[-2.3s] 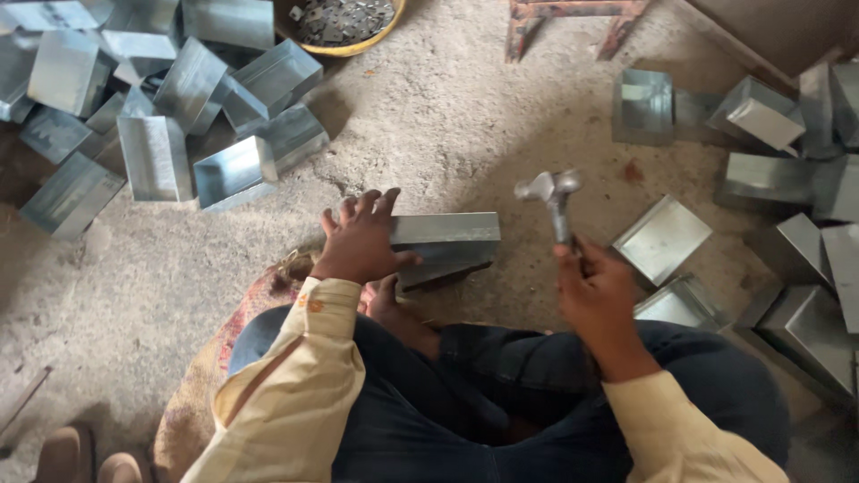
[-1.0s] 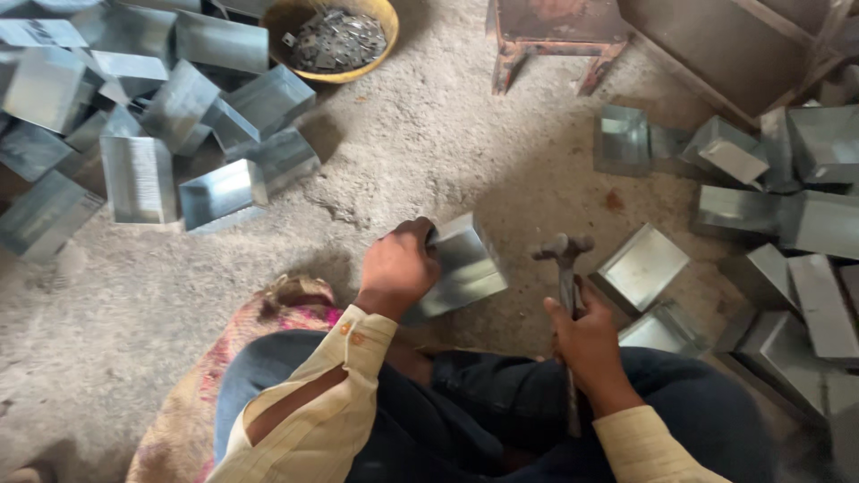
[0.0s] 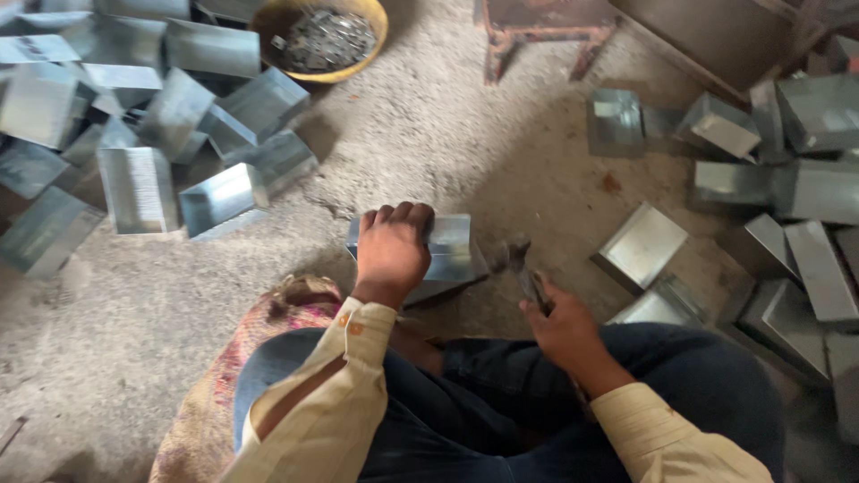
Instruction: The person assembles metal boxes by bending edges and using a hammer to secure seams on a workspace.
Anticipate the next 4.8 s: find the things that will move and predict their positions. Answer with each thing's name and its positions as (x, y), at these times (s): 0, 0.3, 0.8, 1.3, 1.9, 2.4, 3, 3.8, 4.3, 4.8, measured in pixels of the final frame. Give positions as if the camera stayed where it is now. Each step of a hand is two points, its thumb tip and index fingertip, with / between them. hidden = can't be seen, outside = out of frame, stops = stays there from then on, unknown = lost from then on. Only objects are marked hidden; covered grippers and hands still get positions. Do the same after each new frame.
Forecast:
ball-peen hammer: (533, 288) (747, 202) (549, 239) (530, 242) (555, 258) (549, 221) (533, 254) (498, 294) (476, 301) (476, 301)
open sheet-metal box: (413, 247) (415, 253) (410, 253) (411, 252) (420, 263) (433, 262) (419, 242) (432, 242) (303, 13) (303, 13)
left hand: (415, 235)/(425, 219) (434, 240)/(438, 231) (434, 240)/(438, 234) (435, 240)/(440, 232) (427, 233)/(436, 209) (443, 298)/(441, 222) (426, 260)/(429, 200) (418, 275)/(414, 202) (240, 142)/(173, 78) (387, 277)/(369, 239)
right hand: (520, 300)/(534, 268) (659, 267)/(685, 216) (530, 290)/(535, 257) (514, 266)/(526, 239) (536, 277)/(533, 272) (548, 262)/(555, 232) (528, 269)/(524, 260) (509, 295)/(534, 255) (503, 287)/(527, 244) (570, 244)/(616, 225)

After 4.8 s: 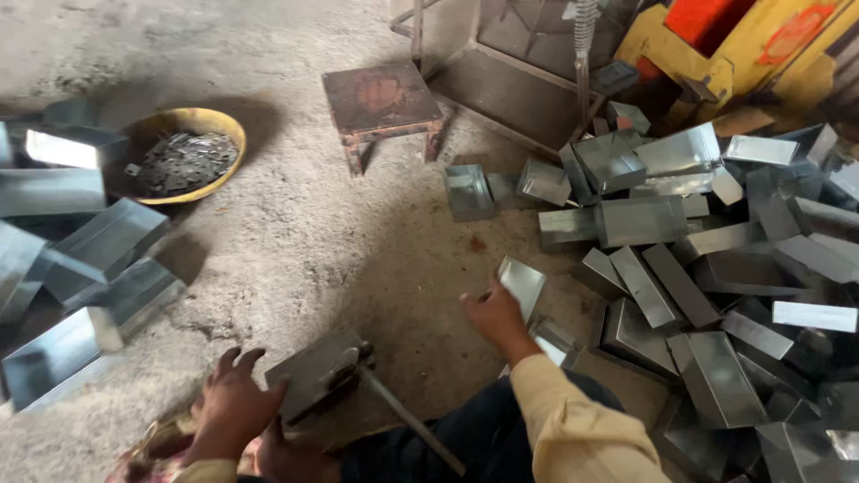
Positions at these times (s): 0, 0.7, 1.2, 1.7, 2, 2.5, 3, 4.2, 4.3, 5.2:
ball-peen hammer: (383, 392) (383, 392) (383, 392) (399, 372) (399, 339) (351, 362) (335, 350) (420, 342) (432, 345) (372, 302)
open sheet-metal box: (518, 288) (509, 274) (427, 262) (300, 321) (289, 318) (290, 309) (287, 309) (297, 313) (300, 316) (324, 395)
left hand: (289, 380)/(262, 345) (302, 349)/(283, 331) (319, 342)/(299, 327) (271, 311)/(253, 312) (264, 324)/(253, 323) (263, 318)/(256, 315) (264, 319)/(257, 318) (270, 316)/(265, 317) (273, 314)/(267, 314) (311, 373)/(293, 371)
right hand: (460, 296)/(494, 268) (484, 278)/(540, 251) (450, 251)/(433, 254) (397, 355)/(415, 339) (403, 358)/(407, 347) (364, 379)/(357, 342) (357, 379)/(353, 341) (423, 343)/(423, 347) (429, 340)/(433, 350) (389, 322)/(394, 293)

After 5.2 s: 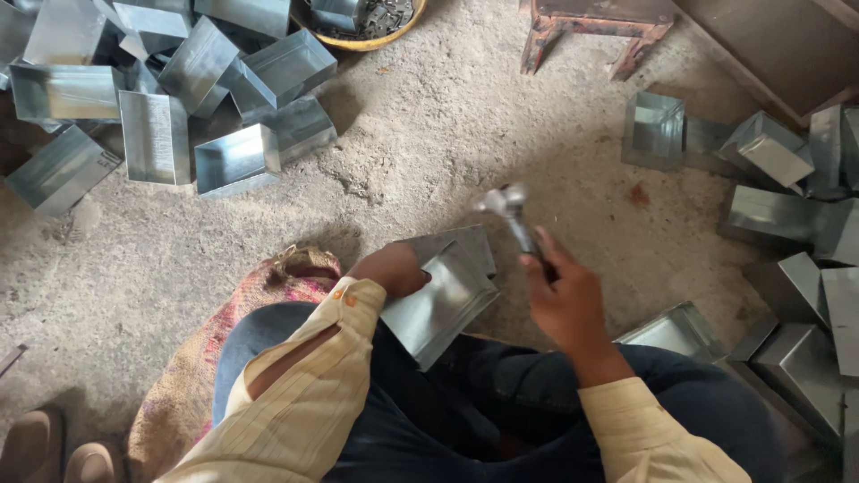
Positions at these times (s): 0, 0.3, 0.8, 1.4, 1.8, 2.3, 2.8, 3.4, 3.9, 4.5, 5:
ball-peen hammer: (522, 235) (592, 215) (733, 243) (543, 249) (559, 253) (540, 254) (497, 229) (523, 233) (512, 274) (546, 264) (557, 269)
open sheet-metal box: (436, 303) (428, 255) (422, 251) (425, 246) (426, 245) (426, 252) (429, 249) (426, 244) (426, 238) (427, 245) (428, 253)
left hand: (427, 278)/(410, 269) (410, 232)/(426, 210) (429, 239)/(436, 229) (432, 236)/(437, 229) (432, 247)/(438, 230) (471, 276)/(431, 203) (440, 291)/(441, 211) (439, 286)/(439, 205) (440, 277)/(434, 199) (456, 263)/(422, 204) (435, 245)/(401, 203)
right hand: (527, 261)/(540, 233) (577, 250)/(592, 219) (552, 270)/(559, 261) (532, 287)/(542, 245) (544, 283)/(554, 252) (542, 290)/(558, 255) (516, 247)/(525, 216) (526, 258)/(544, 226) (522, 297)/(531, 264) (542, 287)/(548, 266) (549, 291)/(552, 270)

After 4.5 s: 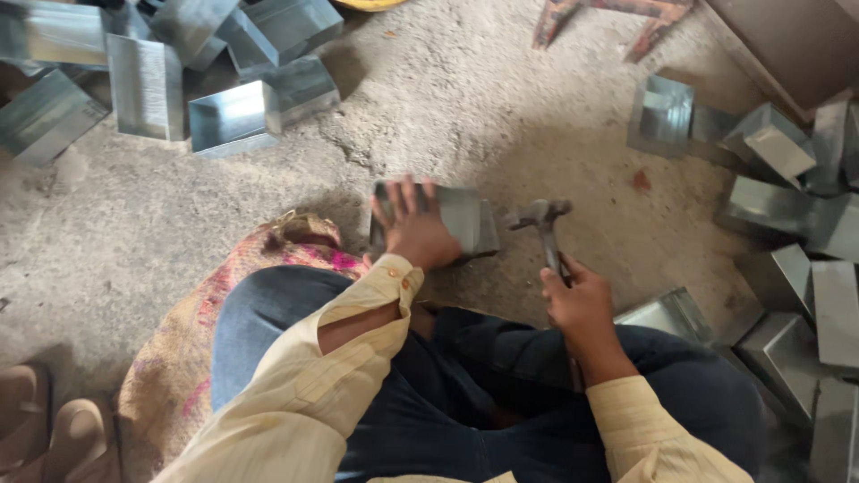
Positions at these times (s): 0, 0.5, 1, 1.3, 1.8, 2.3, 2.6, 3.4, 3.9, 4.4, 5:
ball-peen hammer: (550, 248) (561, 254) (614, 210) (506, 228) (522, 236) (518, 258) (537, 253) (539, 262) (536, 263) (479, 279) (466, 252)
open sheet-metal box: (427, 221) (428, 230) (426, 241) (425, 242) (422, 233) (415, 231) (425, 236) (421, 234) (429, 225) (424, 200) (437, 196)
left hand: (455, 242)/(424, 179) (436, 222)/(402, 176) (434, 250)/(425, 201) (434, 249)/(424, 202) (421, 218)/(415, 199) (404, 202)/(411, 201) (411, 205)/(422, 212) (410, 251)/(398, 188) (404, 211)/(383, 212) (390, 208)/(380, 165) (396, 208)/(390, 179)
right hand: (542, 272)/(549, 251) (550, 276)/(553, 256) (585, 247)/(619, 208) (506, 251)/(512, 222) (523, 266)/(535, 233) (517, 285)/(529, 255) (533, 274)/(538, 266) (531, 276)/(528, 274) (526, 283)/(524, 283) (483, 308)/(492, 281) (463, 283)/(476, 253)

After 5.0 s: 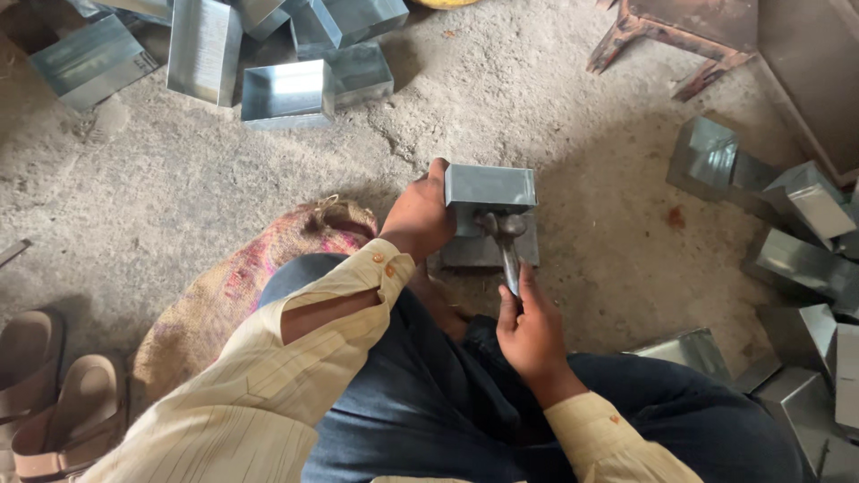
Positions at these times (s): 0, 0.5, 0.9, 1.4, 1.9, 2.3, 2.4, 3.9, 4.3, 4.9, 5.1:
ball-peen hammer: (509, 258) (507, 254) (518, 260) (508, 252) (511, 249) (511, 257) (508, 270) (610, 282) (603, 286) (596, 268) (625, 259)
open sheet-metal box: (489, 199) (487, 198) (494, 202) (492, 199) (490, 202) (486, 200) (484, 204) (480, 226) (471, 232) (466, 233) (479, 229)
left hand: (446, 204)/(444, 175) (452, 205)/(445, 180) (455, 208)/(446, 169) (462, 205)/(446, 175) (467, 209)/(446, 180) (452, 214)/(436, 177) (459, 207)/(445, 165) (444, 224)/(446, 199) (441, 260)/(445, 252) (445, 193)/(422, 201) (446, 187)/(430, 190)
right hand: (502, 288)/(518, 260) (504, 285)/(515, 263) (512, 285)/(527, 257) (504, 280)/(515, 258) (506, 273)/(517, 254) (505, 289)/(518, 267) (504, 287)/(517, 266) (597, 289)/(593, 299) (591, 289)/(587, 298) (588, 297)/(594, 281) (614, 288)/(640, 262)

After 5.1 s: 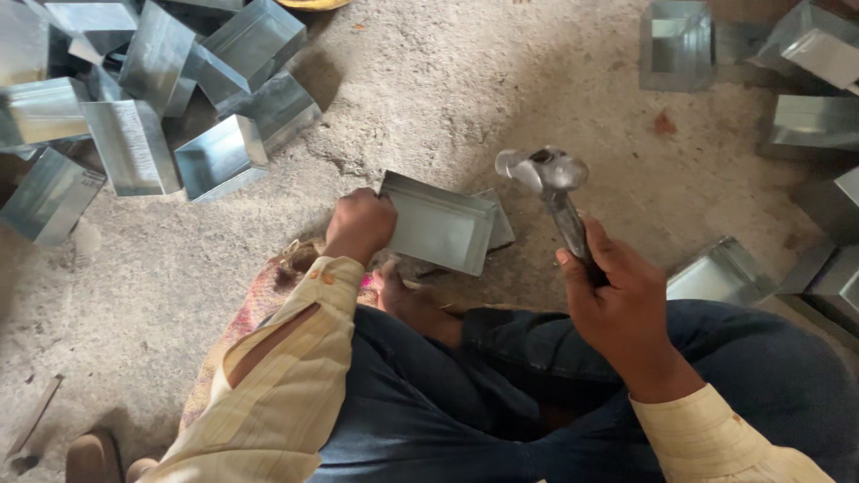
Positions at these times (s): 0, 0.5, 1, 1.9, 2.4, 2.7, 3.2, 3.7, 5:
ball-peen hammer: (566, 221) (589, 206) (609, 201) (580, 223) outside (577, 202) (549, 206) (544, 215) (591, 172)
open sheet-metal box: (436, 223) (431, 203) (422, 230) (432, 222) (432, 216) (427, 207) (428, 207) (434, 210) (433, 227)
left hand: (385, 196)/(375, 201) (376, 201)/(369, 173) (368, 209)/(360, 205) (384, 206)/(381, 203) (396, 213)/(386, 192) (394, 210)/(382, 191) (392, 210)/(380, 190) (397, 212)/(377, 181) (387, 226)/(382, 226)
right hand: (564, 257)/(583, 220) (584, 243)/(600, 209) (598, 238)/(622, 202) (573, 253)/(580, 227) (653, 257)/(667, 222) (582, 240)/(600, 194) (552, 250)/(567, 205) (548, 262)/(562, 221) (581, 216)/(602, 179)

